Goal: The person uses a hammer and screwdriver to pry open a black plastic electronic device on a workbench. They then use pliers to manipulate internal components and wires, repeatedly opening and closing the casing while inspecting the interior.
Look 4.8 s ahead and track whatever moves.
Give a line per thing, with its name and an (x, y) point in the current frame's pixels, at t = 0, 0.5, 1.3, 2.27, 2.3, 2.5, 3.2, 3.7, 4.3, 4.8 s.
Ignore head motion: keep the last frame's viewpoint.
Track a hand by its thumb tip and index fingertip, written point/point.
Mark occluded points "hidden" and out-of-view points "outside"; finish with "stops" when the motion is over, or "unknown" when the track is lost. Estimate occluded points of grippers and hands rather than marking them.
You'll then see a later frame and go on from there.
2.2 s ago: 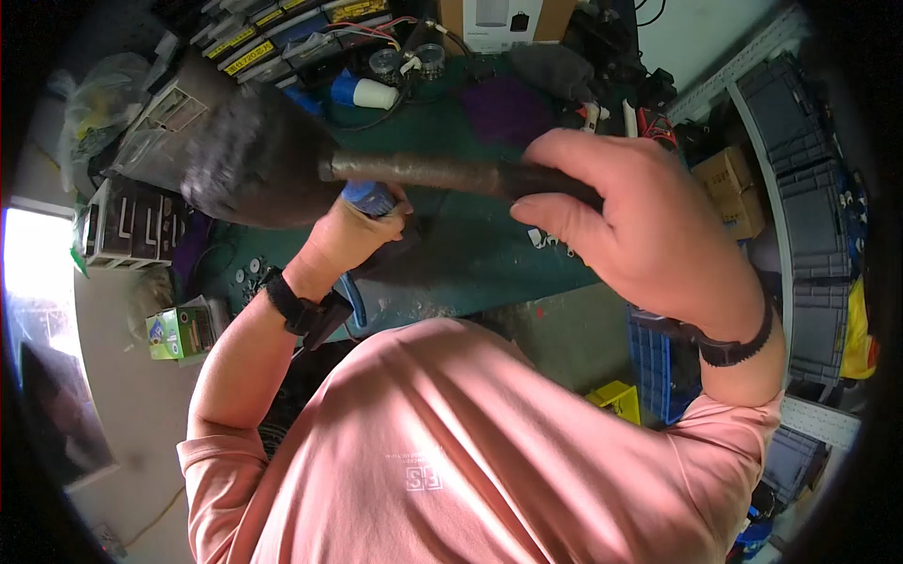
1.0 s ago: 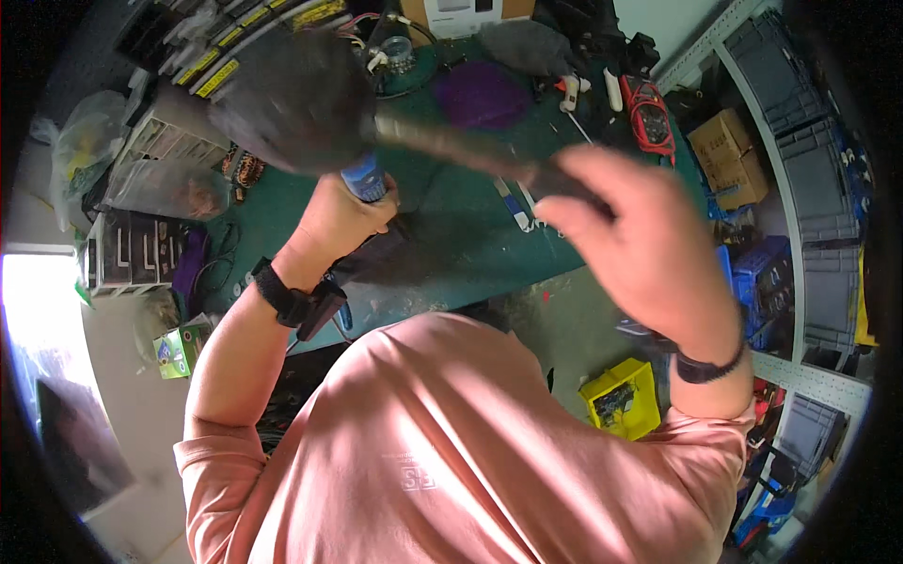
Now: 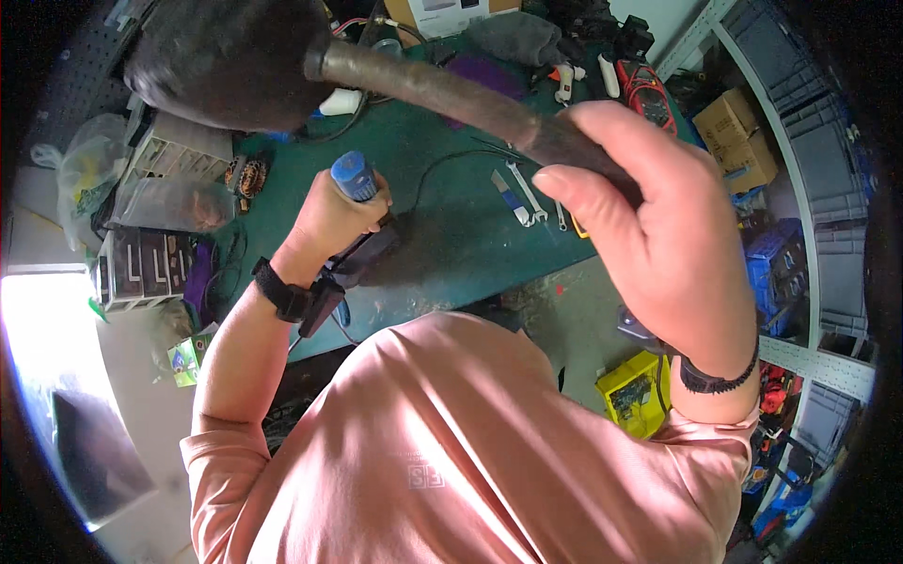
black rubber mallet: (339, 63) (392, 118) (422, 108) (422, 133) stops
blue-handled scraper: (358, 186) (368, 183) (351, 196) (372, 201) (372, 200) (378, 193) (454, 177) (389, 171) (427, 171) (437, 115)
black plastic charger: (364, 248) (364, 248) (364, 248) (364, 248) (364, 248) (364, 248) (364, 248) (366, 247) (373, 238) (386, 240)
blue-handled long-nose pliers: (340, 305) (340, 305) (340, 305) (340, 305) (340, 305) (340, 305) (334, 291) (324, 294) stops
left hand: (382, 194)/(384, 198) (387, 196)/(386, 196) (378, 204)/(374, 204) (341, 262)/(330, 222) (334, 270)/(321, 228) (356, 319)/(339, 261) (319, 301)/(329, 287) (363, 278)/(344, 252) (375, 268)/(349, 238) (381, 274)/(356, 239)
right hand: (540, 180)/(564, 133) (541, 218)/(559, 191) (501, 142)/(517, 128) (365, 208)/(371, 181) (368, 202)/(376, 176) (370, 189)/(381, 169) (490, 119)/(487, 130) (360, 129)/(395, 112) (457, 102)/(463, 112) (433, 14)/(446, 24)

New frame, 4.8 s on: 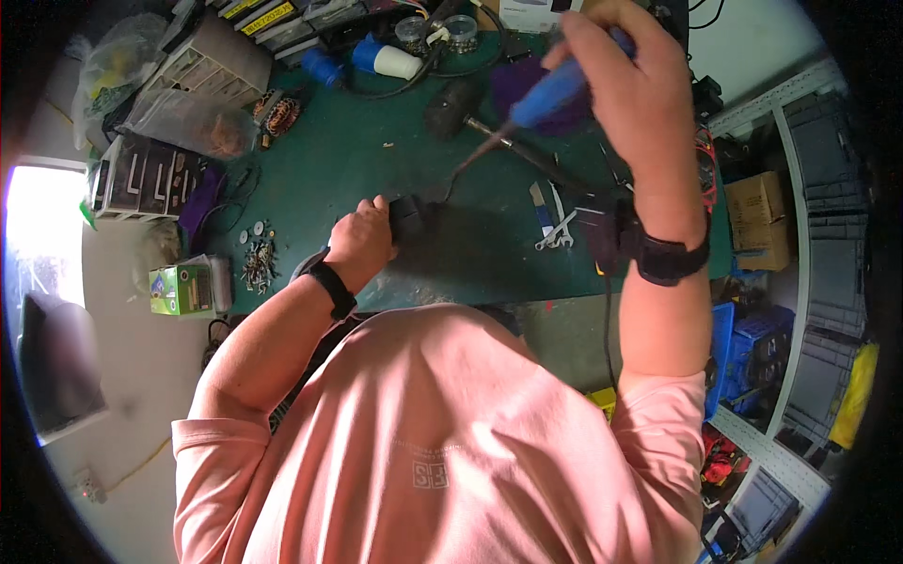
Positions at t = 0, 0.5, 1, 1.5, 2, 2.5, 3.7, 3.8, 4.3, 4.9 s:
blue-handled scraper: (516, 121) (522, 219) (489, 234) stops
black plastic charger: (405, 220) (384, 230) (384, 230) (384, 230) (384, 230) (384, 230) (398, 230) (402, 228) (384, 234) (356, 248)
blue-handled long-nose pliers: (310, 262) (310, 262) (310, 262) (310, 262) (310, 262) (310, 262) (310, 262) (310, 262) (310, 262) (281, 284)
silver offset ring wrench: (557, 230) (557, 230) (557, 230) (543, 235) (449, 229) (285, 258) (316, 244) (334, 241) (332, 243) (355, 238)
left hand: (391, 252)/(375, 210) (323, 222)/(304, 190) (285, 248)/(288, 259) (285, 267)/(287, 271) (304, 246)/(311, 250) (356, 221)/(352, 198) (383, 237)/(382, 217) (386, 236)/(386, 216) (377, 218)/(381, 198) (363, 265)/(351, 242)
right hand: (561, 22)/(565, 35) (547, 245)/(557, 244) (549, 252)/(553, 243) (560, 231)/(557, 226) (515, 236)/(511, 228) (432, 238)/(428, 229) (409, 231)/(415, 232) (424, 222)/(423, 221) (411, 231)/(420, 233) (419, 229)/(419, 229)

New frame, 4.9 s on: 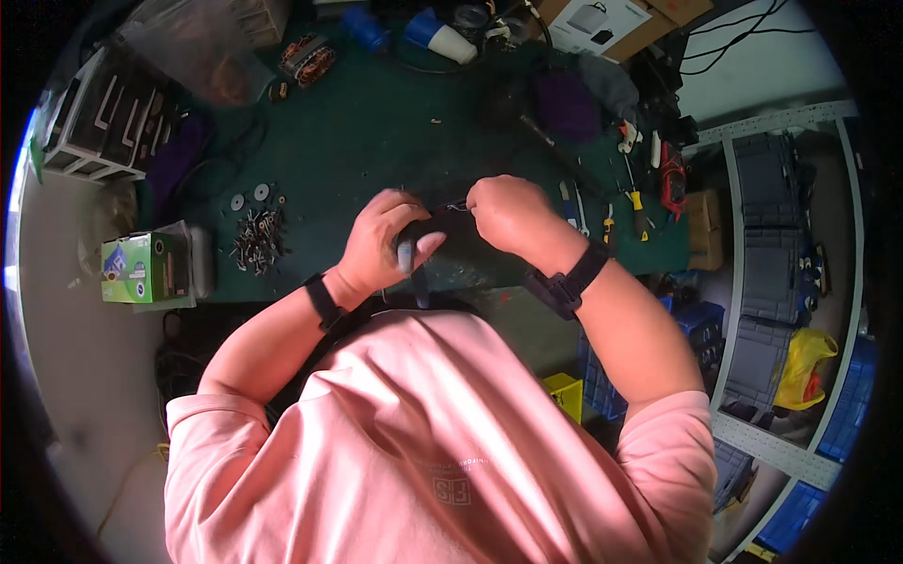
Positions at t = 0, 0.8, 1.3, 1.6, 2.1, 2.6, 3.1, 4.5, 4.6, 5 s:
black plastic charger: (443, 220) (443, 206) (443, 206) (443, 206) (443, 206) (443, 206) (460, 210) (429, 201) stops
blue-handled long-nose pliers: (409, 250) (400, 206) (407, 227) (409, 244) (405, 250) (408, 249) (403, 255) (425, 207) (424, 202) (430, 211)
silver offset ring wrench: (463, 207) (457, 201) (458, 209) (464, 213) (488, 203) (488, 203) (518, 247) (458, 202) (458, 200) (467, 202)
left hand: (436, 241)/(428, 214) (409, 158)/(410, 189) (423, 179)/(415, 202) (423, 231)/(418, 203) (410, 261)/(399, 196) (410, 264)/(393, 190) (423, 250)/(421, 203) (426, 154)/(416, 180) (426, 151)/(416, 177) (435, 161)/(424, 184)
right hand: (486, 208)/(478, 209) (471, 216)/(473, 219) (473, 223)/(474, 225) (469, 222)/(472, 209) (455, 253)/(461, 216) (521, 239)/(520, 225) (518, 254)/(514, 251) (481, 229)/(482, 231) (482, 229)/(483, 231) (476, 214)/(477, 216)

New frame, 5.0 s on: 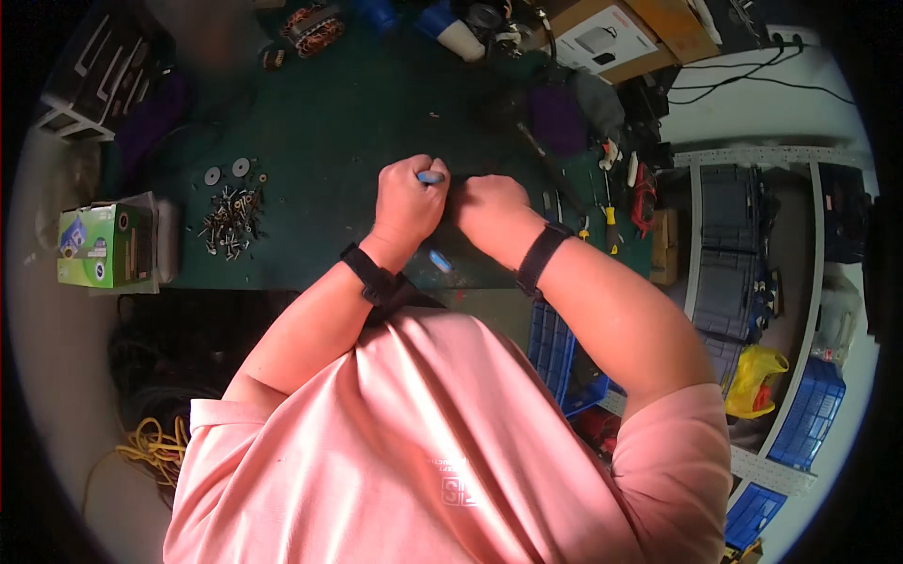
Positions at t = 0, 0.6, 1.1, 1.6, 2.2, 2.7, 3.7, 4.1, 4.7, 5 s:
black plastic charger: (451, 202) (451, 202) (451, 202) (416, 219) (415, 223) (424, 216) (417, 208) (424, 212) (436, 199) (453, 200)
blue-handled long-nose pliers: (430, 209) (425, 228) (417, 223) (428, 235) (433, 229) (438, 222) (441, 228) (449, 228) (552, 222) (556, 219)
silver offset ring wrench: (474, 205) (483, 209) (516, 202) stops
left hand: (444, 158)/(427, 180) (446, 200)/(426, 204) (402, 251)/(403, 185) (419, 242)/(395, 198) (419, 242)/(399, 205) (421, 240)/(398, 201) (429, 238)/(397, 184) (431, 237)/(395, 184) (400, 220)/(381, 185) (373, 219)/(376, 198)
right hand: (471, 216)/(470, 218) (482, 226)/(491, 215) (441, 262)/(459, 200) (443, 227)/(447, 226) (456, 215)/(459, 214) (475, 214)/(482, 211) (447, 237)/(465, 231) (477, 246)/(481, 243) (558, 227)/(565, 238) (557, 218)/(560, 226)

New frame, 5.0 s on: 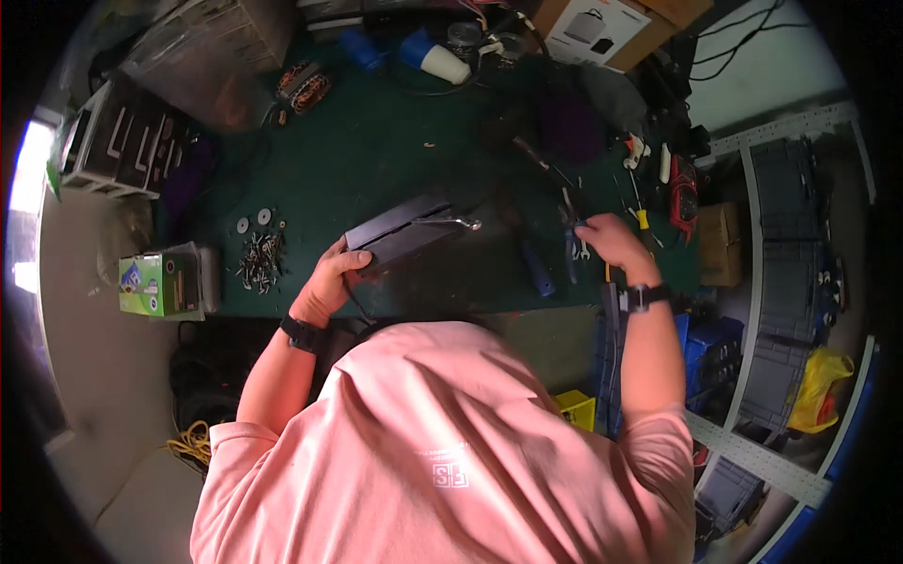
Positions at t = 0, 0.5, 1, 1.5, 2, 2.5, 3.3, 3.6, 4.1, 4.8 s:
black plastic charger: (401, 234) (423, 245) (442, 243) (436, 240) (424, 217) (406, 207) (411, 234) (416, 238) (411, 224) (414, 228)
left hand: (365, 254)/(379, 232) (364, 262)/(398, 242) (385, 259)/(388, 219) (373, 282)/(370, 237) (388, 270)/(359, 216) (411, 250)/(380, 201) (404, 258)/(399, 218) (412, 266)/(400, 222) (405, 272)/(374, 214) (414, 255)/(377, 210)
right hand: (574, 229)/(582, 236) (476, 278)/(482, 256) (446, 269)/(455, 217) (441, 255)/(446, 211) (419, 247)/(447, 204) (405, 230)/(424, 213) (411, 238)/(399, 199) (410, 248)/(397, 212) (415, 264)/(402, 220) (418, 248)/(409, 190)

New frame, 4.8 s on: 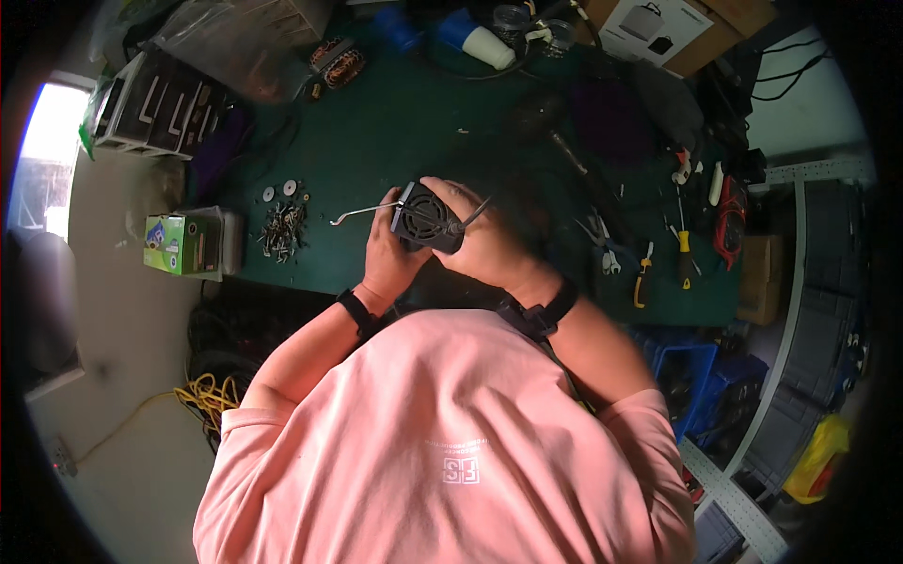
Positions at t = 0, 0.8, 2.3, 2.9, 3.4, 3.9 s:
black plastic charger: (427, 219) (440, 217) (448, 218) (465, 219) stops
black plastic casing cover: hidden hidden (496, 231) (514, 231) (515, 235) (519, 225)
left hand: (435, 243)/(400, 193) (440, 240)/(408, 186) (433, 257)/(422, 173) (461, 248)/(463, 190) (458, 252)/(459, 191) (463, 243)/(462, 187)
right hand: (432, 239)/(426, 179) (446, 238)/(439, 179) (468, 247)/(473, 199) (488, 232)/(503, 224) (491, 232)/(502, 227) (493, 214)/(505, 222)

